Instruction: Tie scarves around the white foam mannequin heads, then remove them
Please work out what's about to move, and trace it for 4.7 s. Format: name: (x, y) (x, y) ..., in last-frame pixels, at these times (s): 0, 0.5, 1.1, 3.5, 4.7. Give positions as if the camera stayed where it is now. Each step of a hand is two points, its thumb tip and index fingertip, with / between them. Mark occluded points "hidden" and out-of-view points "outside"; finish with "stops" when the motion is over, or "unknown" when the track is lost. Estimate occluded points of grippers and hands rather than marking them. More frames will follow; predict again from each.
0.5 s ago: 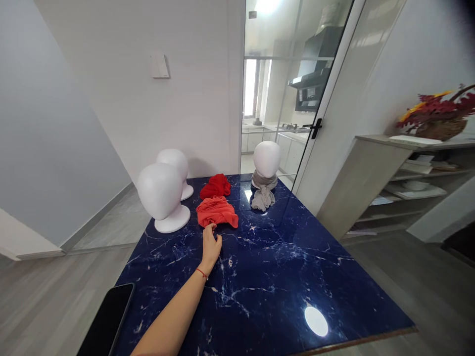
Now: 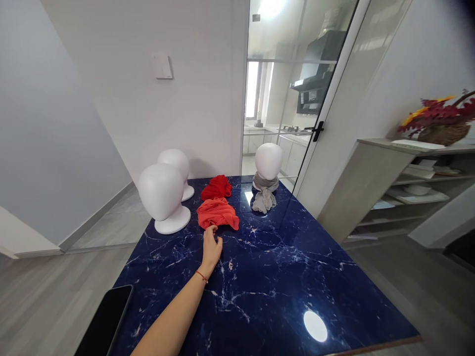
white foam mannequin head: (268, 164) (268, 164) (268, 164) (237, 221) (235, 224)
gray scarf: (264, 196) (264, 196) (264, 196) (252, 295) (242, 279)
left hand: (218, 237)/(219, 228) (218, 237)/(219, 228) (237, 231)/(242, 220) (250, 310)/(249, 299) (210, 274)/(214, 266)

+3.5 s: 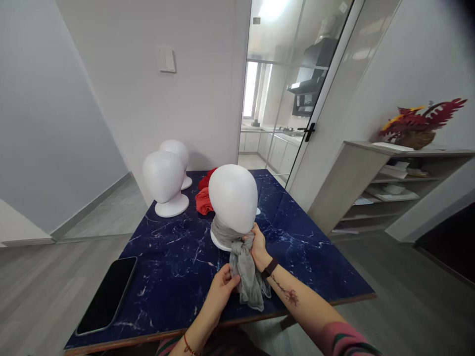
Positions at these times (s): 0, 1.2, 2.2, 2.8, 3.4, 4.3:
gray scarf: (243, 263) (236, 251) (210, 245) (227, 244) (258, 242) (246, 256)
left hand: (241, 272)/(241, 266) (208, 248)/(211, 242) (201, 241)/(194, 231) (201, 241)/(198, 232) (203, 241)/(200, 232) (203, 242)/(211, 238)
right hand: (250, 227)/(252, 227) (260, 234)/(260, 233) (249, 171)/(249, 168) (257, 214)/(254, 203) (270, 248)/(267, 238) (274, 189)/(270, 185)

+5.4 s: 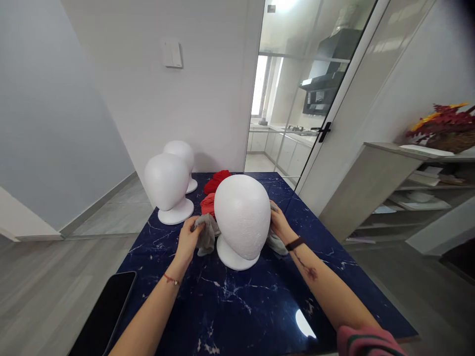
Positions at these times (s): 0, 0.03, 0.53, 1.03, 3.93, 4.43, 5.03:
white foam mannequin head: (242, 220) (242, 220) (242, 220) (242, 220) (209, 227) (157, 229) (146, 235)
gray scarf: (207, 233) (208, 230) (214, 206) (194, 234) (227, 252) stops
left hand: (205, 223)/(204, 219) (207, 219)/(207, 215) (226, 201)/(226, 196) (190, 209)/(190, 208) unknown

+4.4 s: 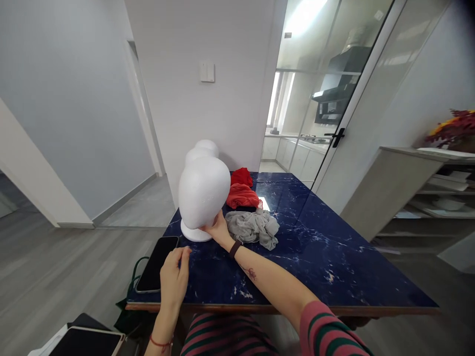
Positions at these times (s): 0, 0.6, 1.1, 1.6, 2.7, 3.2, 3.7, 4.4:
white foam mannequin head: (203, 196) (194, 200) stops
left hand: (189, 250)/(192, 253) (204, 257)/(204, 243) (205, 257)/(206, 243) (205, 257)/(205, 245) (249, 231)/(250, 218) (236, 219)/(242, 212) (241, 229)/(244, 225) (249, 225)/(249, 226)
right hand: (200, 228)/(212, 207) (196, 232)/(207, 207) (197, 231)/(208, 208) (202, 227)/(216, 204) (252, 242)/(251, 220) (277, 210)/(272, 212) (271, 215)/(269, 217) (253, 226)/(251, 225)

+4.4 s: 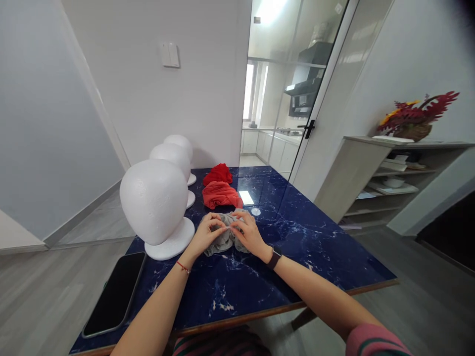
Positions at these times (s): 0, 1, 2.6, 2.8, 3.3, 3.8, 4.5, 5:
left hand: (227, 228)/(227, 229) (219, 219)/(219, 227) (204, 225)/(206, 233) (235, 256)/(235, 264) (258, 289)/(263, 290) (263, 278)/(266, 283) (264, 277)/(265, 282) (268, 285)/(259, 286)
right hand: (232, 228)/(229, 227) (237, 225)/(235, 228) (287, 201)/(286, 204) (283, 203)/(284, 206) (283, 203)/(280, 209) (278, 204)/(277, 208) (277, 206)/(276, 210) (268, 204)/(271, 215)

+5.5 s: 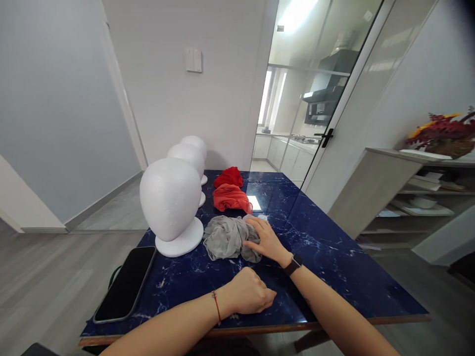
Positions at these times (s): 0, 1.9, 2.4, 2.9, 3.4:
gray scarf: (231, 238) (279, 227) (281, 234) (274, 244) (271, 248)
left hand: (272, 294)/(263, 299) (223, 217)/(225, 218) (226, 233)/(234, 225) (244, 246)/(252, 234) (223, 219)/(225, 231)
right hand: (244, 242)/(245, 223) (334, 203)/(321, 202) (297, 206)/(304, 214) (313, 203)/(307, 209) (296, 209)/(300, 207)

